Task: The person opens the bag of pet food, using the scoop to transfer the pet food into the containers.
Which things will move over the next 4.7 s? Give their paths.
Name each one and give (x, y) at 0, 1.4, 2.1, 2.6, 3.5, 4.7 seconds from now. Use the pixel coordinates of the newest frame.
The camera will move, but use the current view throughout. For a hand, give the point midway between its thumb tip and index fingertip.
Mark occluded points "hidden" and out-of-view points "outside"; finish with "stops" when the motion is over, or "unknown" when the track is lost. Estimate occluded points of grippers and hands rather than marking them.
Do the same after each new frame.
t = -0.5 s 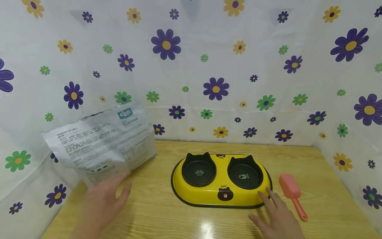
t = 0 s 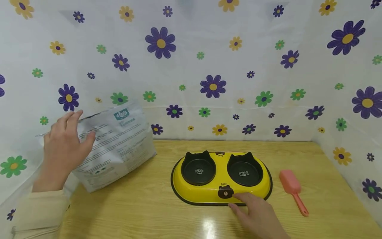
teal and white pet food bag: (106, 145) (118, 167) (126, 161) (126, 157) (128, 160) (130, 164)
left hand: (89, 121) (117, 157) (127, 160) (125, 155) (139, 176) (140, 185)
right hand: (222, 197) (200, 199) (192, 202) (189, 206) (157, 195) (154, 181)

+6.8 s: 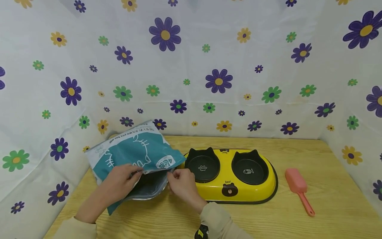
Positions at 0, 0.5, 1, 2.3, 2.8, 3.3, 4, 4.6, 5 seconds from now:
pink plastic scoop: (298, 187) (298, 187) (298, 187) (298, 187) (298, 187) (298, 187) (299, 188) (307, 187) (300, 179)
left hand: (141, 169) (137, 165) (141, 167) (139, 154) (140, 158) stops
right hand: (163, 175) (167, 178) (167, 172) (175, 172) (217, 167) (271, 181) (291, 199) (296, 191) (292, 183)

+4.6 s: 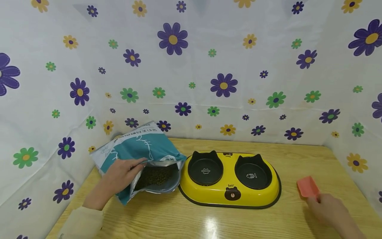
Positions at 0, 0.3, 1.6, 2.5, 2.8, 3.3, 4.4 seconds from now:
pink plastic scoop: (311, 193) (305, 185) (181, 182) (170, 180) (167, 181) (168, 182) (180, 181)
right hand: (300, 197) (296, 189) (181, 183) (168, 180) (165, 181) (167, 184) (181, 185)

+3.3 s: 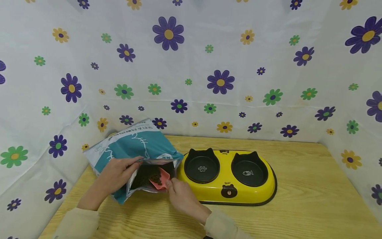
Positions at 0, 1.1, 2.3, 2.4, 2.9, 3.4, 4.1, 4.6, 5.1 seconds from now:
pink plastic scoop: (164, 181) (176, 180) (220, 169) (219, 168) (213, 167) (213, 168) (212, 166) stops
right hand: (163, 182) (177, 183) (216, 173) (215, 172) (208, 171) (209, 172) (210, 173) stops

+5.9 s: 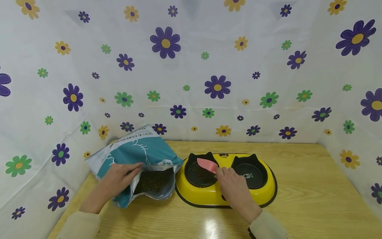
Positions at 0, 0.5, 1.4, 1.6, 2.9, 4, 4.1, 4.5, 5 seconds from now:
pink plastic scoop: (211, 168) (216, 167) (215, 168) (214, 168) (166, 185) (163, 187) stops
right hand: (211, 175) (212, 173) (212, 174) (211, 174) (167, 185) (164, 187) stops

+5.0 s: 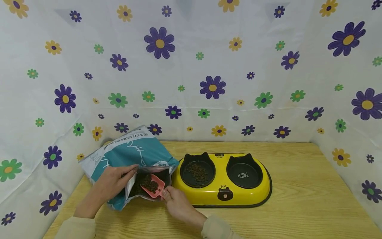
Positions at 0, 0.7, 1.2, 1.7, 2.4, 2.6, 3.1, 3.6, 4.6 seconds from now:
pink plastic scoop: (157, 189) (161, 190) (171, 186) (192, 175) (208, 170) (209, 171) (209, 168) (207, 167) (167, 189)
right hand: (158, 190) (162, 192) (173, 189) (190, 179) (205, 175) (206, 176) (206, 174) (203, 173) (168, 191)

